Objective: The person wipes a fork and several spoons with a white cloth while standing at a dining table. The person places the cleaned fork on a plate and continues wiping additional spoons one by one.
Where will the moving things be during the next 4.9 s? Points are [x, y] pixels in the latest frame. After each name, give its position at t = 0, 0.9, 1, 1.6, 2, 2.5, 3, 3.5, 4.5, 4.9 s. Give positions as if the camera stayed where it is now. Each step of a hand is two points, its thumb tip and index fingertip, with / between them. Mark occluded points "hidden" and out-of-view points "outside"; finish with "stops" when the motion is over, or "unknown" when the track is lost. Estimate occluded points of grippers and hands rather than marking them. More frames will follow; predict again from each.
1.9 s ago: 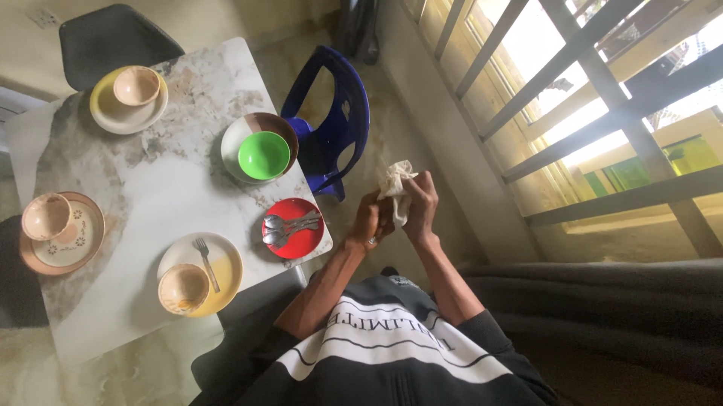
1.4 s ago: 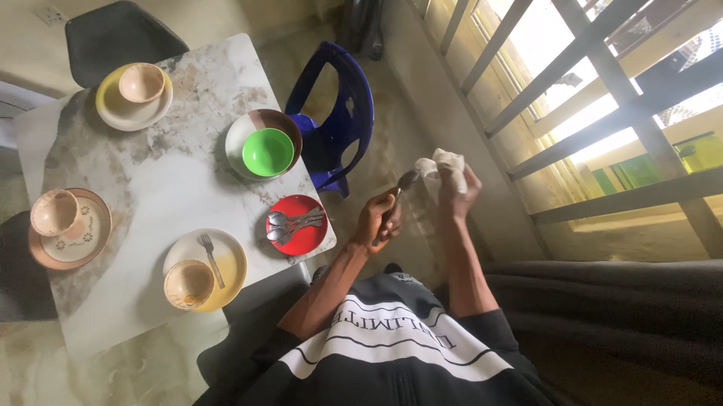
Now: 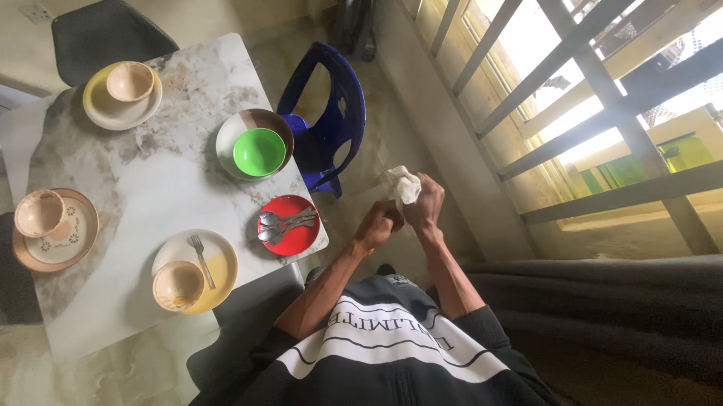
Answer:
white cloth: [404, 185] [412, 180] [415, 175] [442, 167] [444, 177] [400, 184] [398, 182] [403, 179] [393, 179] [415, 175]
metal spoon: hidden [398, 202] [399, 201] [405, 199] [399, 194] [390, 211] [385, 205] [394, 199] [380, 203] [392, 200]
left hand: [389, 223]/[397, 224] [391, 223]/[397, 225] [391, 223]/[397, 224] [401, 211]/[411, 206] [397, 199]/[408, 187] [387, 208]/[404, 198] [384, 205]/[397, 207] [379, 215]/[397, 204] [376, 212]/[391, 206] [383, 212]/[401, 185]
right hand: [405, 180]/[411, 182] [409, 176]/[407, 176] [412, 177]/[406, 171] [431, 163]/[426, 161] [441, 173]/[442, 164] [408, 194]/[410, 186] [403, 195]/[402, 183] [409, 192]/[411, 172] [401, 194]/[397, 178] [426, 176]/[425, 166]

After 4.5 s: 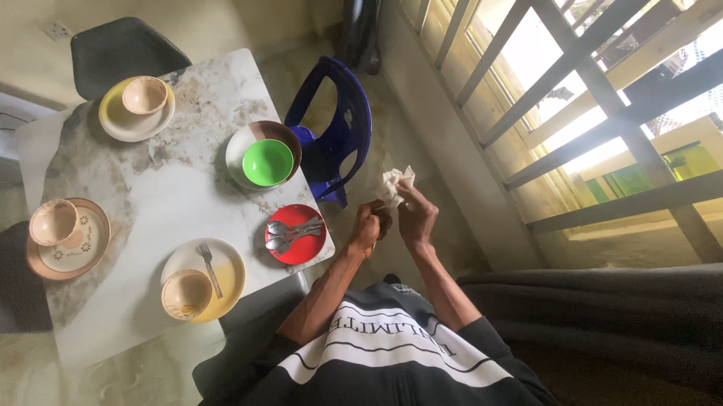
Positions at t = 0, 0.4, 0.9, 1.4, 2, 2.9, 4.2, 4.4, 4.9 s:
white cloth: [395, 184] [417, 180] [408, 186] [408, 192] [401, 191] [398, 192] [403, 195] [413, 190] [442, 180]
metal spoon: [383, 208] [395, 205] [396, 208] [396, 212] [393, 214] [391, 216] [390, 216] [393, 214] [397, 218]
left hand: [379, 216]/[394, 211] [386, 217]/[403, 190] [395, 217]/[410, 195] [389, 224]/[408, 209] [392, 222]/[404, 217] [384, 231]/[407, 217] [392, 211]/[405, 201] [394, 219]/[411, 193] [402, 214]/[411, 207]
right hand: [404, 198]/[400, 183] [429, 181]/[427, 171] [417, 190]/[419, 169] [408, 191]/[415, 175] [407, 191]/[405, 176] [400, 197]/[403, 181] [401, 202]/[402, 184] [409, 192]/[409, 180] [436, 179]/[441, 164]

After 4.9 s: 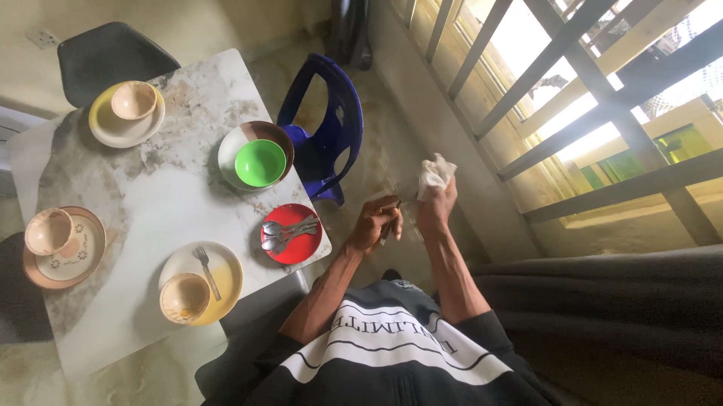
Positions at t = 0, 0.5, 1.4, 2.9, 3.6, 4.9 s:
white cloth: [436, 175] [417, 190] [391, 200] [395, 200] [391, 209] [393, 216]
metal spoon: [392, 214] [391, 209] [387, 204] [384, 192] stops
left hand: [397, 210]/[406, 203] [391, 201]/[403, 190] [385, 201]/[395, 199] [385, 185]/[396, 181] [384, 179]/[393, 180] [388, 186]/[396, 190]
right hand: [430, 174]/[434, 159] [424, 186]/[426, 179] [407, 200]/[396, 191] [391, 205]/[395, 191] [393, 205]/[389, 204] [393, 212]/[389, 210]

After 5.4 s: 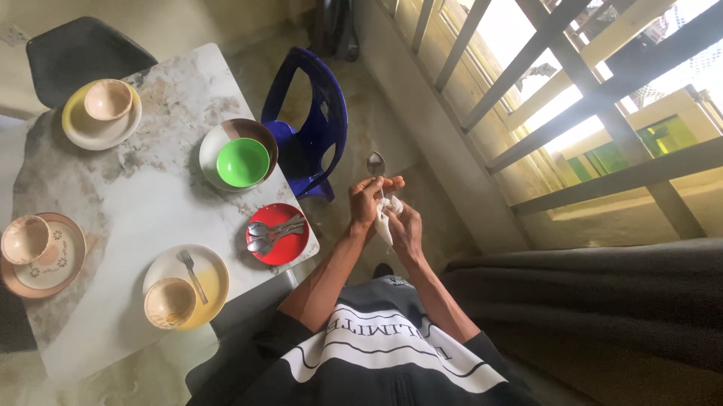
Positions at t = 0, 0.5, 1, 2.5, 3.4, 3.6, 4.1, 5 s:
white cloth: [386, 215] [396, 213] [411, 219] [458, 222] [444, 237] [467, 218] [435, 200] [433, 197]
metal spoon: [380, 185] [392, 182] [412, 181] [451, 210] [416, 191] [424, 202] [415, 223] [412, 214]
left hand: [379, 179]/[388, 182] [394, 177]/[402, 180] [414, 176]/[421, 180] [457, 210]/[467, 211] [419, 179]/[430, 180] [423, 198]/[431, 196] [415, 222]/[425, 220] [403, 226]/[421, 214]
right hand: [385, 210]/[382, 208] [397, 206]/[393, 203] [412, 211]/[409, 210] [459, 224]/[452, 219] [447, 241]/[441, 234] [466, 222]/[470, 214] [437, 210]/[438, 206] [434, 201]/[439, 201]

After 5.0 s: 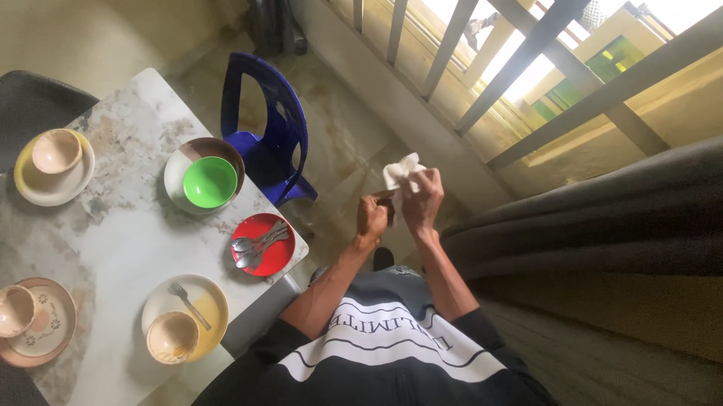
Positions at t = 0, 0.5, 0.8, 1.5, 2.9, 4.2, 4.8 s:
white cloth: [402, 174] [410, 167] [414, 199] [388, 204] [402, 195] [416, 185] [407, 177]
left hand: [383, 209]/[397, 193] [392, 208]/[396, 191] [383, 190]/[393, 180] [379, 185]/[389, 175] [397, 181]/[406, 174] [398, 183]/[406, 187] [396, 203]/[399, 205]
right hand: [404, 177]/[409, 176] [415, 166]/[422, 164] [421, 187]/[418, 179] [387, 197]/[382, 196] [403, 195]/[395, 193] [422, 192]/[426, 180] [410, 178]/[415, 174]

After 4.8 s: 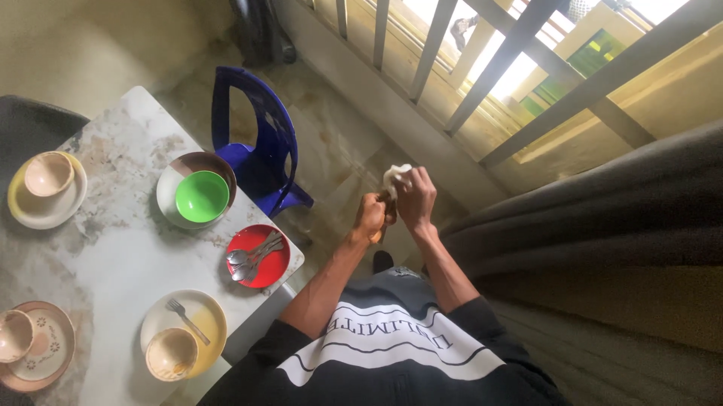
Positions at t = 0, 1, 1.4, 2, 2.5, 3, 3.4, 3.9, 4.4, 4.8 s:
white cloth: [395, 178] [364, 247] [344, 242] [319, 247] [314, 277] [290, 315] [258, 340] [237, 344] [236, 335] [233, 335]
metal spoon: [385, 203] [340, 199] [324, 192] [301, 193] [283, 226] [244, 271] [219, 302] [195, 320] [196, 313] [193, 309]
left hand: [387, 204]/[390, 206] [341, 199]/[345, 193] [324, 205]/[331, 200] [305, 214]/[311, 211] [295, 252]/[293, 244] [265, 297]/[261, 290] [243, 326]/[236, 320] [216, 345]/[215, 336] stops
right hand: [399, 178]/[403, 175] [351, 225]/[348, 224] [330, 223]/[330, 218] [307, 228]/[307, 218] [296, 258]/[296, 250] [265, 302]/[265, 292] [237, 327]/[236, 319] [218, 334]/[218, 328] [219, 325]/[218, 319] [217, 324]/[218, 318]

